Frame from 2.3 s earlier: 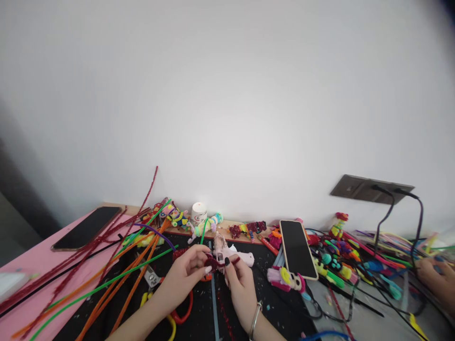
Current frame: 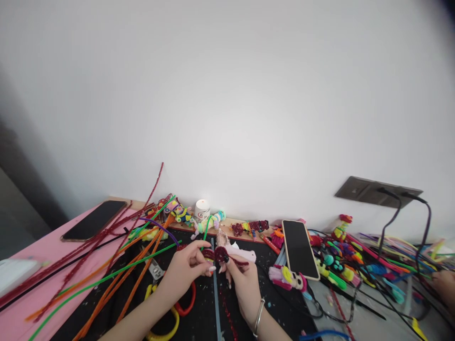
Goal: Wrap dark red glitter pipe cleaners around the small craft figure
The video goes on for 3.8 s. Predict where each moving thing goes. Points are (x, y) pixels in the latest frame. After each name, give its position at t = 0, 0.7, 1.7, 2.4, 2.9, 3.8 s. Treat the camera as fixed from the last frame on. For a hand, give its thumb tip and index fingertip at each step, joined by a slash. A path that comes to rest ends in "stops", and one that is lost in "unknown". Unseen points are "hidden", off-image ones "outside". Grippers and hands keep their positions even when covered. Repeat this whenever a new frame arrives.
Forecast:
left hand: (212, 264)/(211, 249) (204, 245)/(202, 240) (192, 236)/(194, 233) (200, 241)/(195, 238) (199, 235)/(196, 230) (203, 245)/(189, 236)

